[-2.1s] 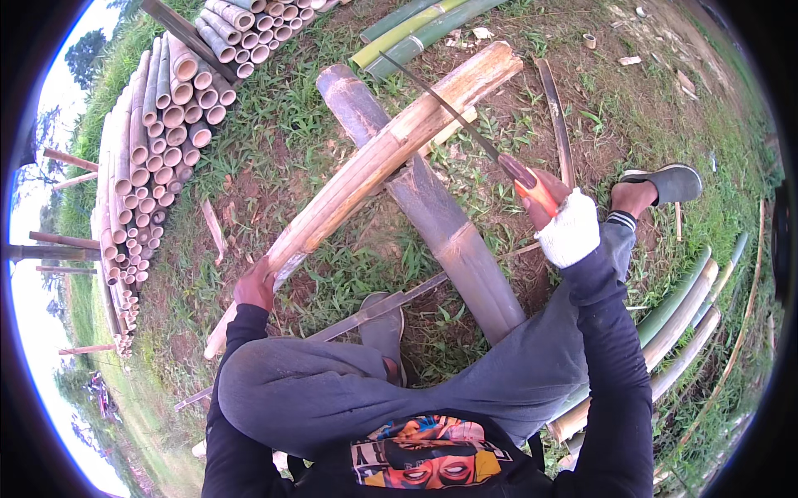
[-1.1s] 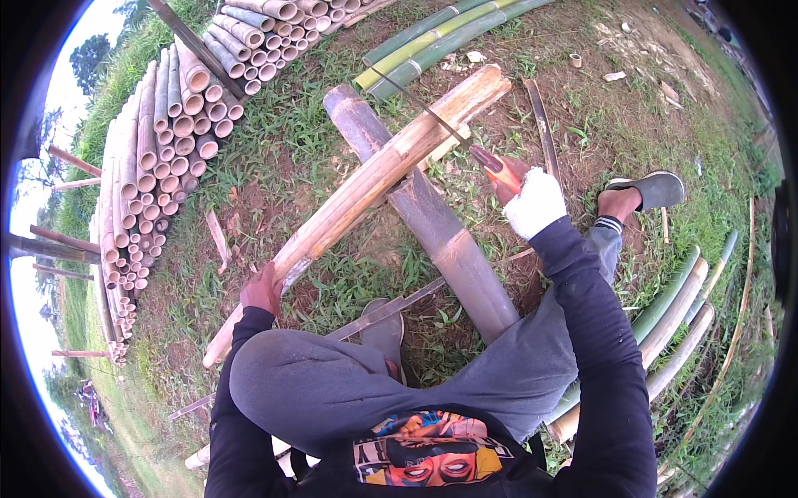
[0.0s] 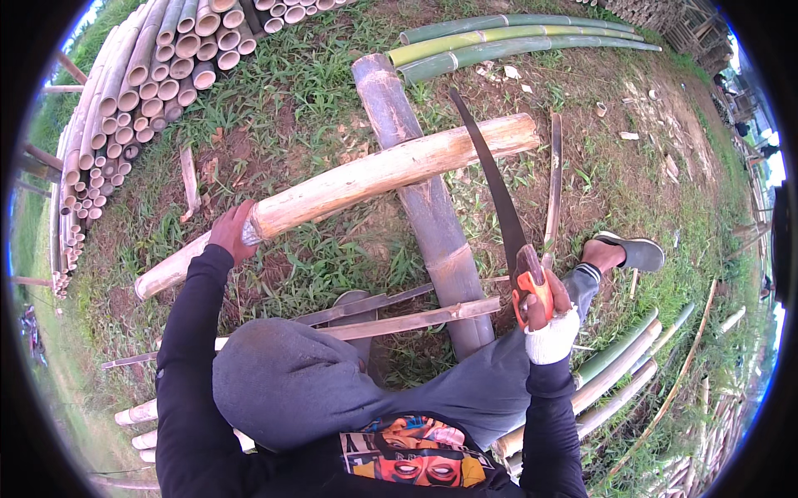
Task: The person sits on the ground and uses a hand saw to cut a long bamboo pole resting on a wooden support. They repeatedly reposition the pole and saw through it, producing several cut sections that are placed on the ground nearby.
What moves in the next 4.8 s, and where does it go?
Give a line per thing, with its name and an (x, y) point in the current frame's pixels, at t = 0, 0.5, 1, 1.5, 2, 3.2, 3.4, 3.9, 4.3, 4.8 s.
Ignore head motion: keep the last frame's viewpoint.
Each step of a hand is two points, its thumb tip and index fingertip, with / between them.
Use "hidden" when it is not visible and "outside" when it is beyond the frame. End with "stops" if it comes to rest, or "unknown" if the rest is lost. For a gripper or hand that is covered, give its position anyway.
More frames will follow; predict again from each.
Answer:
hand saw with orange handle: (512, 230) (496, 222) (497, 213) (482, 216) (478, 219) (458, 161) (460, 158) (481, 218) (452, 137) (460, 163)
long pale bamboo pole: (330, 189) (338, 180) (363, 174) (332, 185) (326, 188) (322, 190) (304, 192) (356, 174) stops
left hand: (252, 245)/(249, 200) (326, 219)/(329, 156) (360, 198)/(354, 151) (434, 138)/(414, 131) (433, 139)/(412, 131) (436, 142)/(413, 131) (401, 171)/(378, 126) (358, 200)/(346, 161) stops
right hand: (532, 299)/(544, 272) (512, 303)/(524, 279) (511, 298)/(525, 282) (495, 292)/(520, 264) (493, 294)/(515, 264) (479, 236)/(496, 209) (481, 223)/(494, 209) (500, 294)/(509, 287) (479, 203)/(486, 204) (487, 233)/(497, 239)

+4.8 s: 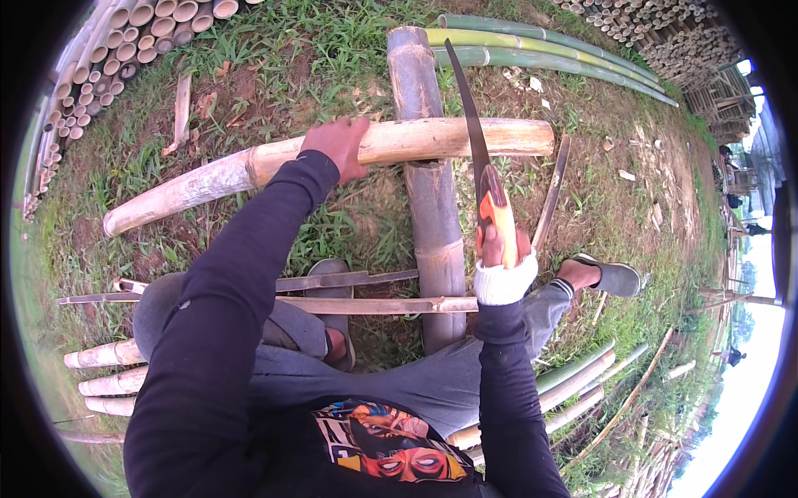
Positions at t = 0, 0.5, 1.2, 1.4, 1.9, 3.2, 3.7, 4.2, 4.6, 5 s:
hand saw with orange handle: (481, 159) (488, 215) (478, 126) (487, 203) (479, 136) (488, 173) (498, 229) (497, 239) (484, 164) (477, 126)
right hand: (492, 235)/(497, 242) (500, 301)/(500, 302) (488, 201)/(489, 201) (493, 280)/(494, 283) (487, 203)/(501, 193) (513, 247)/(517, 241) (512, 313)/(520, 303) (503, 331)/(517, 317) (497, 243)/(507, 239) (492, 194)/(496, 194)

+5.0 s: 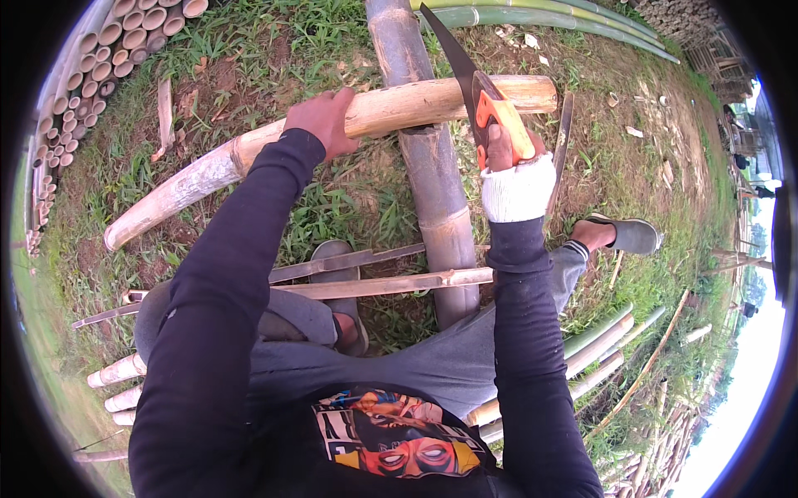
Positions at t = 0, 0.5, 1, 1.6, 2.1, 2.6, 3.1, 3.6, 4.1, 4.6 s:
hand saw with orange handle: (471, 85) (477, 106) (488, 152) (485, 139) (499, 209) (500, 217) (494, 167) (474, 103) (467, 79) (468, 85)
right hand: (494, 156)/(500, 156) (499, 189)/(506, 189) (505, 241)/(512, 233) (502, 217)/(511, 215) (508, 290)/(519, 280) (513, 309)/(518, 304) (512, 256)/(520, 251) (493, 176)/(503, 176) (494, 135)/(500, 135) (492, 147)/(498, 151)

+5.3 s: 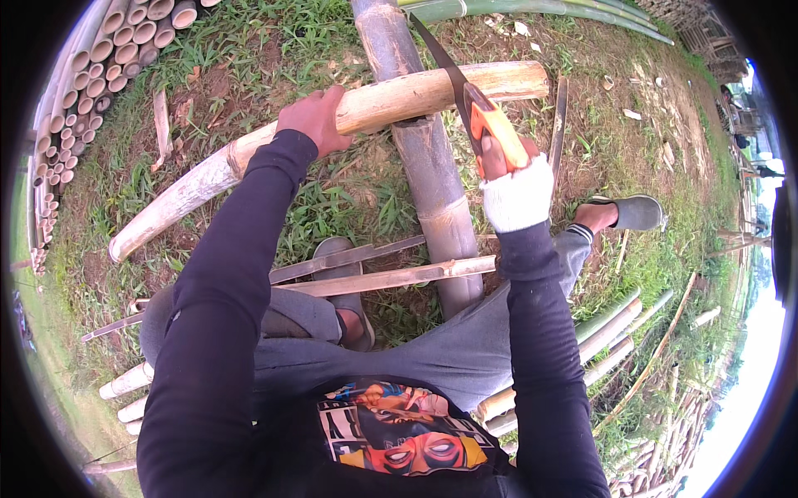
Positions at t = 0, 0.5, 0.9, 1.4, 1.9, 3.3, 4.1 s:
hand saw with orange handle: (464, 91) (453, 69) (476, 142) (490, 194) (497, 211) (453, 77) (493, 213)
right hand: (492, 161)/(503, 165) (476, 123)/(483, 124) (500, 220)/(509, 218) (501, 276)/(514, 266) (512, 295)/(525, 289) (477, 153)/(485, 158) (502, 290)/(513, 285)

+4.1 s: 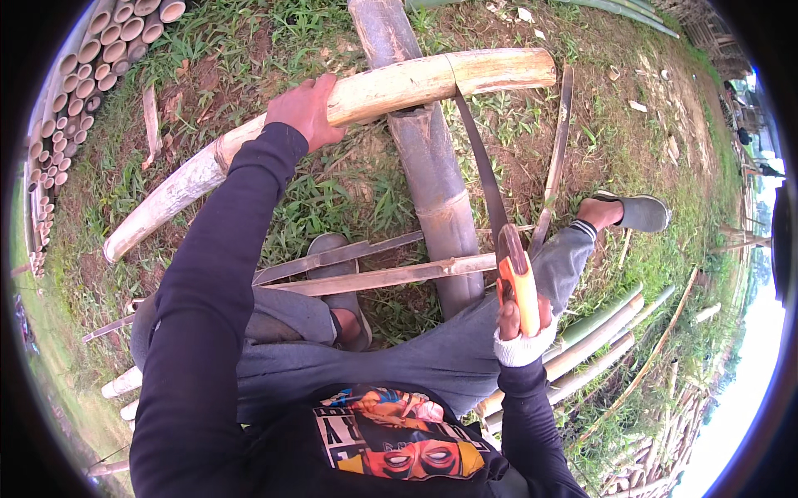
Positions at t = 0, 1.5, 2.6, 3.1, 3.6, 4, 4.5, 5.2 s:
hand saw with orange handle: (495, 209) (453, 60) (518, 147) (503, 145) (486, 140) (485, 129) (475, 93) (468, 69)
left hand: (339, 129)/(330, 81) (340, 130)/(331, 81) (339, 126)/(330, 76) (343, 118)/(343, 68) stops
right hand: (504, 291)/(515, 286) (472, 130)/(482, 132) (524, 265)/(529, 260) (514, 256)/(521, 249) (508, 239)/(520, 236) (505, 219)/(515, 217) (498, 184)/(504, 187) (494, 150)/(500, 150)

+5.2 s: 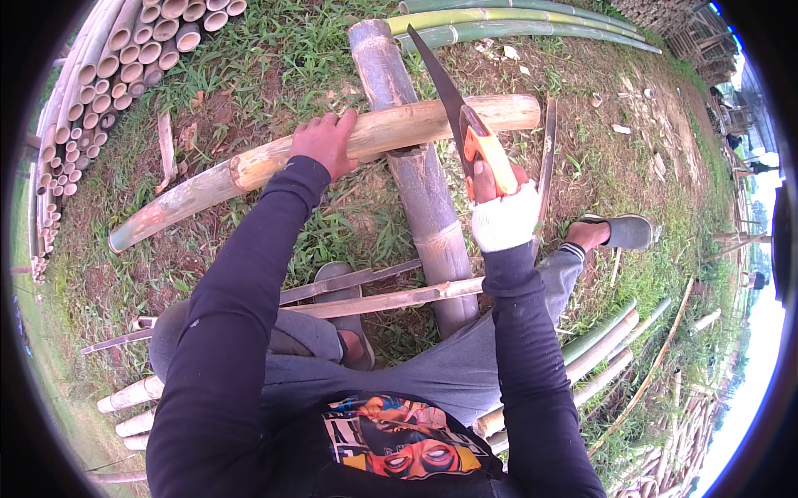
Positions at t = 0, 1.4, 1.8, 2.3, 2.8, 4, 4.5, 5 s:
hand saw with orange handle: (458, 111) (482, 221) (477, 205) (468, 178) (476, 141) (486, 169) stops
long pale bamboo pole: (353, 137) (352, 136) (350, 134) (349, 135) (277, 155) (332, 141) (318, 128) (241, 163)
short hollow bamboo section: hidden hidden hidden hidden (515, 126) (541, 167) (524, 288) hidden
left hand: (351, 161)/(350, 112) (349, 158)/(347, 112) (349, 157)/(348, 110) (349, 158)/(348, 110) (349, 157)/(346, 110) (337, 164)/(331, 118) (308, 149)/(310, 88) (149, 174)/(146, 173)
right hand: (480, 182)/(486, 183) (494, 294)/(502, 292) (489, 287)/(497, 288) (482, 260)/(491, 260) (489, 200)/(493, 204) (541, 189)/(560, 178) (560, 285)/(539, 272) unknown

